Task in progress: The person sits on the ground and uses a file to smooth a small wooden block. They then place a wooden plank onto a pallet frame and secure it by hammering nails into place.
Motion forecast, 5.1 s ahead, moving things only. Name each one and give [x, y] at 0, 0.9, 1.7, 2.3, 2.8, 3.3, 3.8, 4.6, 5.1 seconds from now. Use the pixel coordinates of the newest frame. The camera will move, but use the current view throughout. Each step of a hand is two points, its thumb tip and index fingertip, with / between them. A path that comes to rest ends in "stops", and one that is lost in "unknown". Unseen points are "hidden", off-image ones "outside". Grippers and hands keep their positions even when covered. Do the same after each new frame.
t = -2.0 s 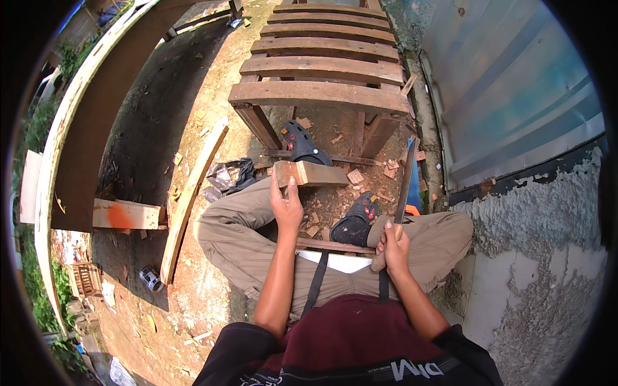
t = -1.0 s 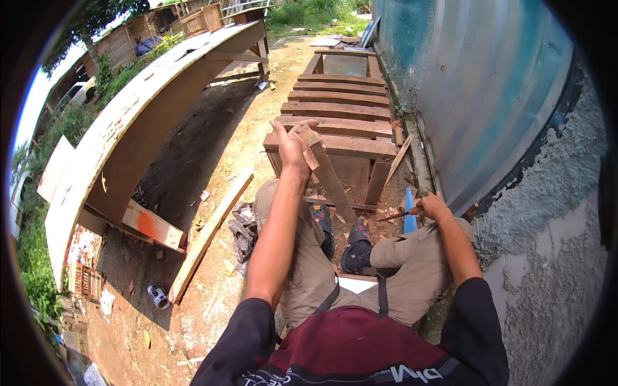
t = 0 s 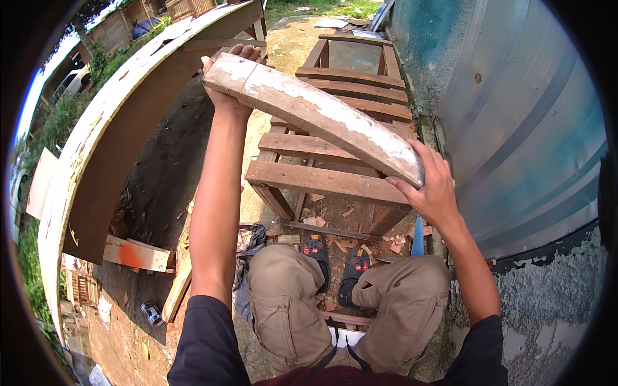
wooden plank with peeling white paint: [319, 111] [346, 72] [351, 76] [353, 82] [349, 84] [347, 85] [349, 83] [354, 77] [354, 77]
left hand: [204, 61]/[241, 47] [312, 89]/[296, 86] [294, 74]/[289, 82] [299, 74]/[297, 80] [297, 75]/[293, 82] [294, 74]/[295, 83] [298, 72]/[296, 81] [299, 70]/[295, 74] [299, 70]/[296, 74]
right hand: [392, 181]/[410, 142] [380, 76]/[379, 64] [404, 85]/[412, 93] [410, 89]/[411, 98] [409, 81]/[408, 99] [410, 82]/[412, 102] [412, 78]/[413, 100] [406, 83]/[409, 86] [406, 82]/[409, 88]

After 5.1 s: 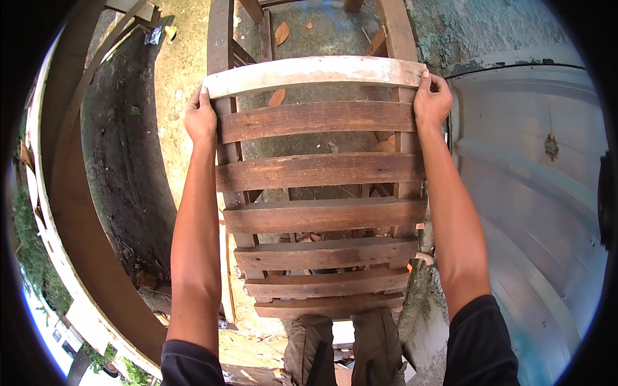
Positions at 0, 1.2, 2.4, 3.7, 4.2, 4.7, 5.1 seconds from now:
left hand: [203, 88]/[203, 86] [207, 93]/[202, 91] [207, 96]/[202, 94] [205, 95]/[200, 92] [202, 82]/[196, 82] [207, 90]/[192, 81] [285, 208]/[261, 187]
right hand: [424, 73]/[427, 76] [425, 75]/[427, 82] [426, 77]/[426, 82] [425, 77]/[427, 83] [425, 62]/[426, 65] [426, 66]/[426, 68] [387, 190]/[409, 168]

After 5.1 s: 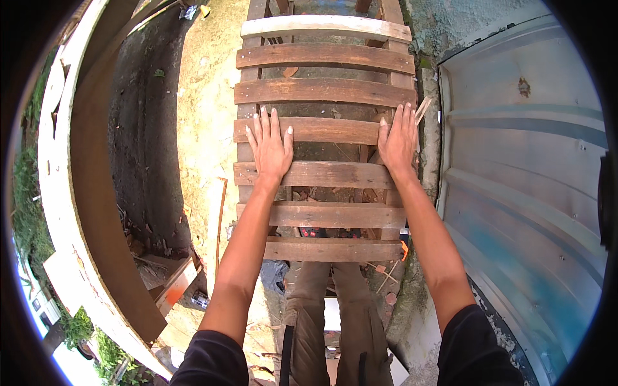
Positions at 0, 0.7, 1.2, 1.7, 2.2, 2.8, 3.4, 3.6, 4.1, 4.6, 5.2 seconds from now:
crumpled black plastic bag: [273, 276] [273, 276] [273, 276] [273, 276] [273, 276] [273, 276] [254, 265] [252, 261] [249, 262] [246, 267] [247, 260]
left hand: [290, 128]/[272, 107] [298, 240]/[278, 221] [268, 244]/[265, 233] [206, 300]/[210, 293] [215, 292]/[221, 287] [259, 286]/[259, 283] [241, 266]/[233, 265] [253, 274]/[245, 272] [252, 264]/[251, 263] [253, 273]/[246, 270] [268, 268]/[258, 262]
right hand: [382, 121]/[401, 103] [336, 247]/[345, 209] [351, 239]/[349, 198] [291, 245]/[300, 245] [272, 289]/[280, 291] [288, 260]/[295, 256] [269, 266]/[265, 260] [273, 263]/[267, 259] [261, 268]/[256, 265] [263, 268]/[257, 266] [265, 258]/[263, 254]

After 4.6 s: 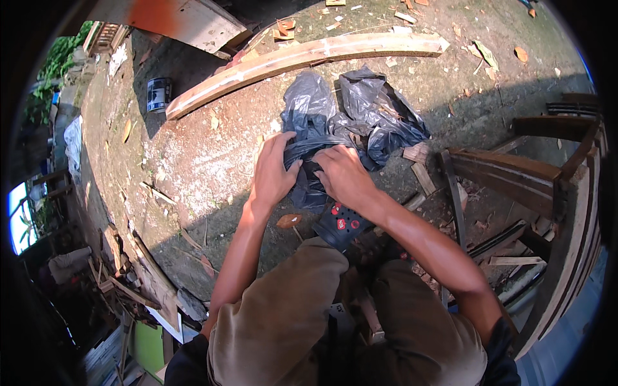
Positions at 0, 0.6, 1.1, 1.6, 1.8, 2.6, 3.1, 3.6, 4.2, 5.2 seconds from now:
crumpled black plastic bag: [309, 140] [304, 135] [305, 134] [306, 136] [309, 136] [332, 114] [332, 114] [332, 114] [332, 114] hidden
claw hammer with wooden handle: [412, 205] [412, 205] [412, 205] [412, 205] [412, 205] [379, 229] [398, 223] outside [553, 354] hidden
small metal nails: hidden hidden hidden hidden hidden [342, 171] [411, 141] hidden hidden hidden
left hand: [293, 161]/[294, 144] [298, 179]/[300, 155] [312, 176]/[307, 162] [306, 168]/[305, 164] [305, 167]/[304, 163] [353, 165]/[352, 172] [432, 121]/[421, 117] unknown
right hand: [321, 176]/[319, 162] [318, 163]/[321, 158] [324, 168]/[322, 160] [322, 171]/[322, 163] [321, 172]/[323, 167] [396, 224]/[391, 216] [406, 249]/[417, 235] unknown

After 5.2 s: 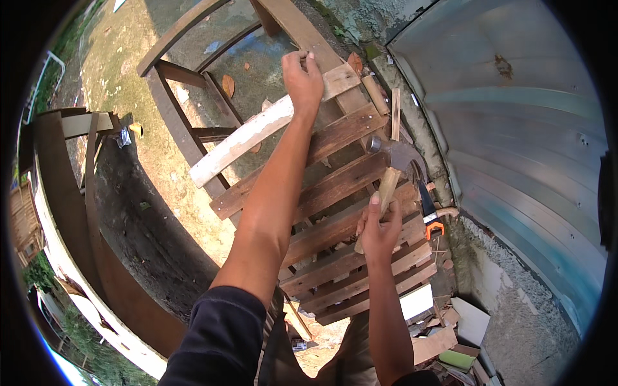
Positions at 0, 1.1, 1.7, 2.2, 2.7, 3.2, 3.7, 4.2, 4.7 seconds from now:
wooden plank with peeling white paint: [270, 121] [270, 121] [270, 121] [270, 121] [270, 121] [272, 120] [273, 130] [277, 131] [277, 134]
claw hammer with wooden handle: [391, 176] [396, 101] [397, 101] [377, 88] [374, 91] [402, 103] [380, 106] [379, 96] [374, 107]
small metal nails: [306, 57] [339, 71] [341, 72] [341, 78] stops
left hand: [317, 54]/[312, 53] [339, 76]/[334, 72] [338, 77]/[335, 71] [340, 82]/[337, 75] [342, 82]/[339, 76] [317, 74]/[317, 58] [309, 78]/[303, 88] [311, 79]/[305, 88] [311, 83]/[306, 92]
right hand: [377, 194]/[375, 199] [370, 114]/[378, 117] [372, 115]/[378, 117] [368, 119]/[382, 102] [368, 122]/[383, 99] [386, 126]/[397, 113] [363, 126]/[370, 121] [376, 119]/[378, 140] [367, 137]/[376, 146]

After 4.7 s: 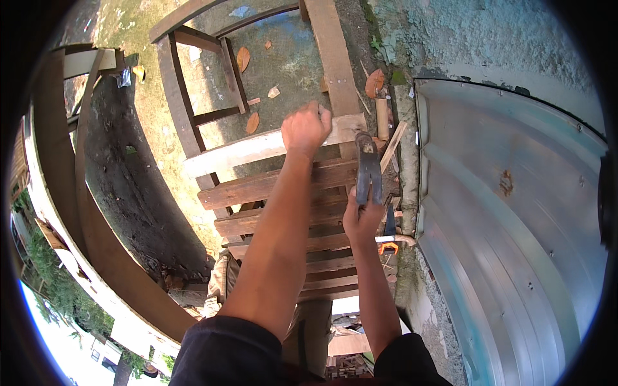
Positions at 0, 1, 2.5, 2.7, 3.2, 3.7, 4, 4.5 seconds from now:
claw hammer with wooden handle: [367, 174] [405, 237] [386, 219] [370, 191] [401, 202] [364, 216] [359, 163] [375, 161]
right hand: [349, 198]/[355, 198] [376, 241]/[360, 223] [353, 189]/[353, 201] [342, 199]/[346, 206] [361, 205]/[356, 220] [327, 208]/[331, 219] [342, 187]/[343, 197] [350, 184]/[353, 201]

